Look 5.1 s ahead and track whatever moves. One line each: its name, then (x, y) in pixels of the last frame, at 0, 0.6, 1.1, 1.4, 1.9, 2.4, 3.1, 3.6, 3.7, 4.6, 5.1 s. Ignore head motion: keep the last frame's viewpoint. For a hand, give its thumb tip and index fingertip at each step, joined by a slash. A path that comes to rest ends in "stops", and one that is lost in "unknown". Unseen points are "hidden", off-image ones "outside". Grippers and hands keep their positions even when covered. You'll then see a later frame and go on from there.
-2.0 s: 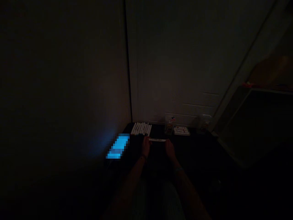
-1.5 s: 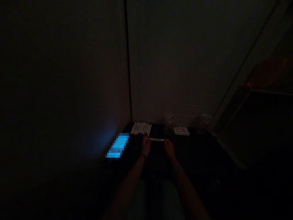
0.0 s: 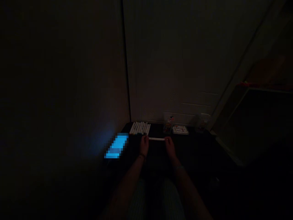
white marker pen: (157, 139) (157, 139) (157, 139) (156, 139) (157, 140) (157, 140) (152, 139) (152, 142) (152, 143) (160, 203) (162, 191)
left hand: (149, 137)/(149, 137) (148, 136)/(149, 137) (149, 137)/(151, 139) (149, 137)/(150, 138) (148, 137)/(150, 141) (148, 137)/(150, 140) (151, 137)/(143, 133) (152, 138)/(152, 135) (152, 138)/(153, 137) (160, 152)/(162, 151) (163, 192)/(166, 184)
right hand: (167, 140)/(165, 140) (167, 139)/(165, 140) (166, 140)/(164, 139) (167, 140)/(164, 140) (166, 139)/(164, 142) (166, 139)/(165, 142) (160, 142)/(158, 141) (159, 142)/(157, 145) (159, 141)/(157, 144) (160, 163)/(159, 160) unknown

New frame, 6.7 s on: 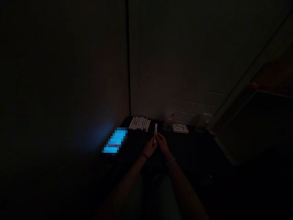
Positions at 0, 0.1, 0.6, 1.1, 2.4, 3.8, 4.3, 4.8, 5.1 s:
white marker pen: (156, 133) (156, 134) (159, 136) (159, 136) (159, 137) (160, 138) (160, 137) hidden hidden
left hand: (158, 143)/(157, 136) (158, 143)/(157, 136) (159, 143)/(160, 142) (160, 144)/(160, 143) (160, 147)/(160, 145) (162, 148)/(160, 145) (161, 146)/(160, 146) (154, 140)/(155, 137) (153, 141)/(155, 137)
right hand: (157, 136)/(155, 134) (157, 136)/(155, 134) (161, 134)/(156, 134) (163, 133)/(156, 133) (161, 134)/(158, 135) (163, 133)/(158, 133) (163, 133)/(158, 133) (154, 137)/(154, 135) (152, 139)/(151, 135)

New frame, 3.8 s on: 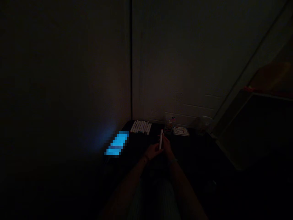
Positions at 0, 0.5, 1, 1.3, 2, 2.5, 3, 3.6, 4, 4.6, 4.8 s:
left hand: (163, 150)/(161, 148) (162, 149)/(161, 149) (155, 143)/(156, 140) (154, 144)/(156, 140) (153, 143)/(156, 139) (154, 144)/(156, 140) (153, 144)/(156, 142) (154, 143)/(155, 140) stops
right hand: (164, 135)/(159, 136) (164, 135)/(159, 136) (156, 140)/(155, 138) (153, 142)/(152, 138) stops

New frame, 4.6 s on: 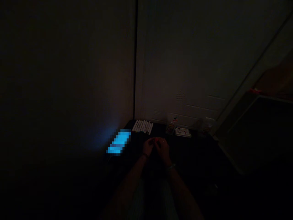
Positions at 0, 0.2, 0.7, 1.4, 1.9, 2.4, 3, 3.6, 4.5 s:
white marker pen: hidden hidden (164, 137) (158, 139) (158, 139) (159, 139) hidden hidden (157, 136)
right hand: (156, 142)/(155, 140) (156, 143)/(154, 140) (163, 139)/(165, 134) (159, 143)/(159, 137) (159, 142)/(158, 136) (159, 142)/(157, 137) (159, 141)/(157, 139) (159, 141)/(156, 140) (158, 143)/(157, 134)

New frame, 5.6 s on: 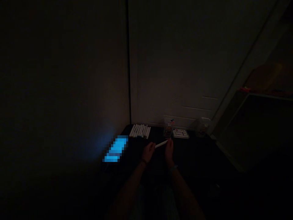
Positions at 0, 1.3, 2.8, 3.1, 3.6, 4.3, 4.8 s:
white marker pen: (162, 144) (161, 143) (169, 122) (168, 127) stops
right hand: (170, 141)/(166, 139) (171, 141)/(171, 137) (171, 114)/(171, 113) (168, 120)/(170, 120) (176, 121)/(172, 119) (179, 122)/(174, 120) (179, 122)/(175, 118)

